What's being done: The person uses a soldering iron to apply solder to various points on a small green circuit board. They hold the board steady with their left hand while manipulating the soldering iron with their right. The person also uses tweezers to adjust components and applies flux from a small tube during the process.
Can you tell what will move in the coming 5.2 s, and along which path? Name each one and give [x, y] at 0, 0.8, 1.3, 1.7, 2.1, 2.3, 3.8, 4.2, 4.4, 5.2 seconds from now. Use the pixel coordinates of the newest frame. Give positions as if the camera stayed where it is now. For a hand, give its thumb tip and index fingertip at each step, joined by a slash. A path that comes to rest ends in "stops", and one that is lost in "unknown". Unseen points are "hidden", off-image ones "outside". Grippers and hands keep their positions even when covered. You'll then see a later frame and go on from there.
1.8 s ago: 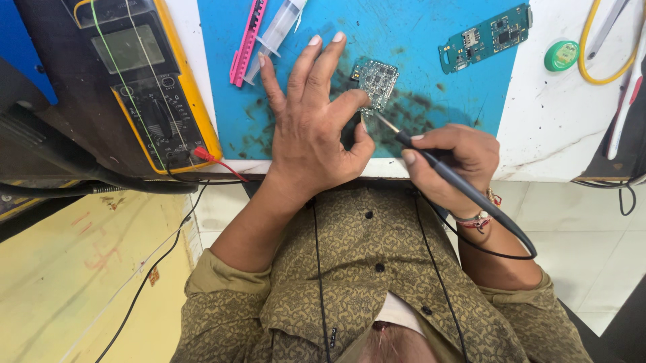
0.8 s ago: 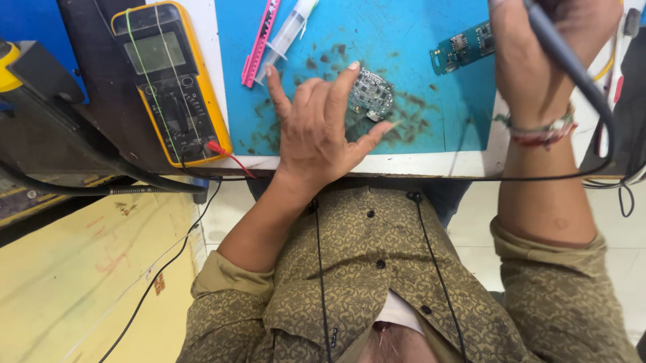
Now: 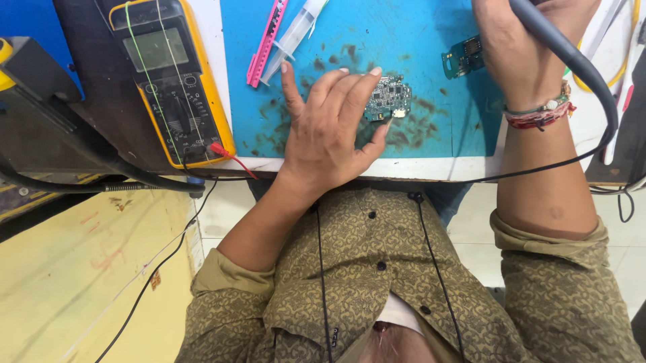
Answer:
dark-handled soldering iron: [545, 32] hidden hidden [497, 136] [471, 155] [463, 159] [458, 158] stops
left hand: [387, 127]/[374, 69] [382, 124]/[375, 71] [385, 121]/[373, 73] [388, 123]/[377, 72] [380, 133]/[389, 90] [384, 133]/[384, 101] [385, 132]/[381, 108] stops

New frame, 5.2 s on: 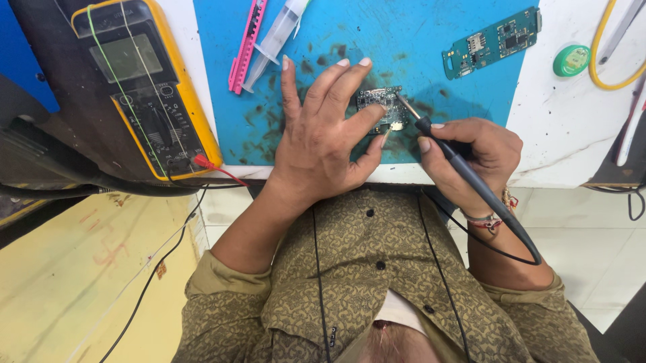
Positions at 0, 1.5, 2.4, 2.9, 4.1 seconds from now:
left hand: [382, 139]/[377, 113] [373, 143]/[370, 90] [377, 137]/[359, 90] stops
right hand: [425, 137]/[438, 129] [443, 137]/[457, 136] [418, 148]/[431, 141] [416, 148]/[428, 140] [413, 147]/[426, 138]

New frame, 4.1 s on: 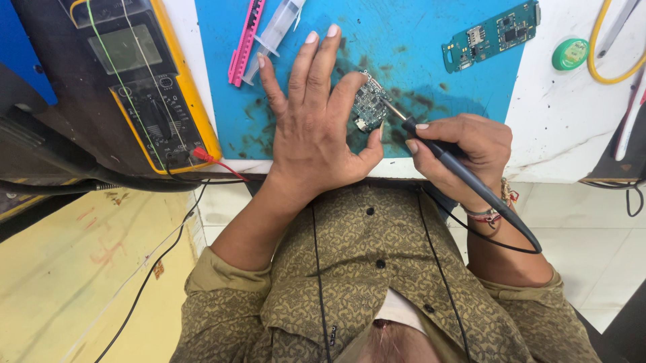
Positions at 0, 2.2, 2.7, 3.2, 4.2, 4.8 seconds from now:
clear flux syringe: [276, 32] [276, 32] [276, 32] [278, 32] [282, 32] [293, 71]
metal tweezers: [619, 25] [619, 25] [619, 25] [619, 25] [619, 25] [640, 8]
left hand: [377, 129]/[360, 81] [245, 240]/[246, 187] [304, 236]/[276, 229] [314, 214]/[300, 209] [283, 69]/[269, 33] [311, 80]/[294, 54]

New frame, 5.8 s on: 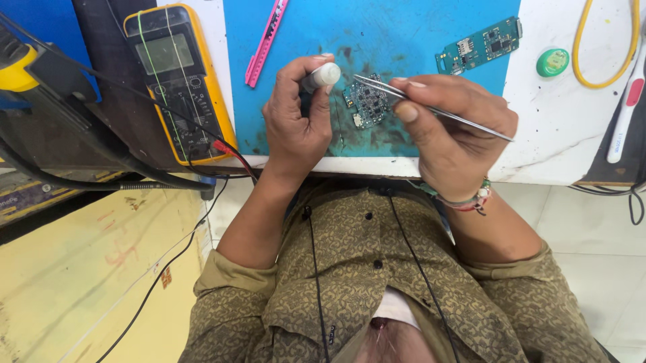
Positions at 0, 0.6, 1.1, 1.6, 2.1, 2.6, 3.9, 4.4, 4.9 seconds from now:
clear flux syringe: [320, 77] [321, 78] [339, 28] [301, 23] stops
metal tweezers: [434, 109] [416, 103] [470, 100] [445, 132] [433, 134] [429, 134] [401, 140] stops
left hand: [328, 81]/[317, 63] [328, 81]/[317, 62] [323, 45]/[322, 13] [373, 126]/[353, 75] [372, 126]/[357, 72] [367, 129]/[358, 74] [365, 128]/[360, 79] stops
right hand: [403, 106]/[411, 88] [385, 102]/[390, 86] [451, 102]/[457, 85] [433, 128]/[437, 116] [424, 130]/[427, 123] [420, 132]/[422, 126] [397, 149]/[393, 137] stops

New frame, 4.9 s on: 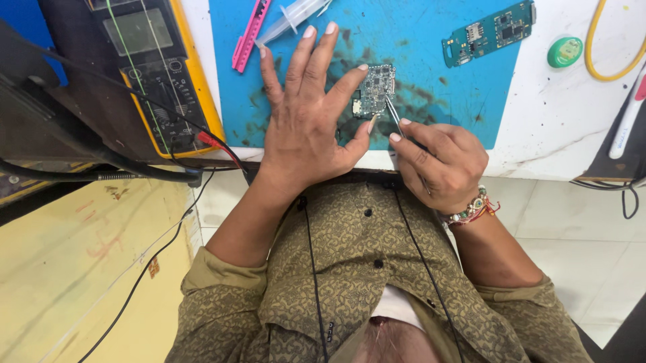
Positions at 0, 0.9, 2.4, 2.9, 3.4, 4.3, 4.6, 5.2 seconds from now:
small green circuit board: [374, 91] [373, 88] [379, 93] [379, 93] [379, 93] [362, 74] stops
dark-handled soldering iron: hidden hidden hidden outside [605, 79] [430, 166] [426, 166] [424, 167]
metal tweezers: [408, 143] [411, 146] [454, 27] stops
right hand: [399, 148]/[394, 137] [403, 150]/[397, 139] [409, 133]/[419, 121] [414, 132]/[430, 119] [540, 120]/[548, 99] [408, 149]/[420, 143] [403, 148]/[415, 142] [401, 149]/[411, 144]

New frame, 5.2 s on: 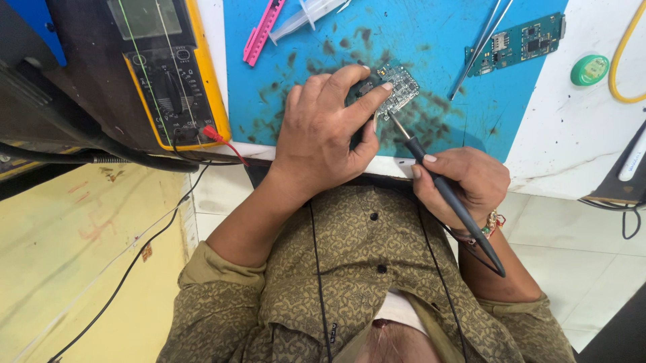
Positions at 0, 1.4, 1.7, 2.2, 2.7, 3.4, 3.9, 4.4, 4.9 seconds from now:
left hand: [369, 126]/[386, 87] [369, 126]/[386, 87] [369, 127]/[386, 87] [369, 126]/[386, 87] [369, 126]/[386, 87] [371, 125]/[375, 101] stops

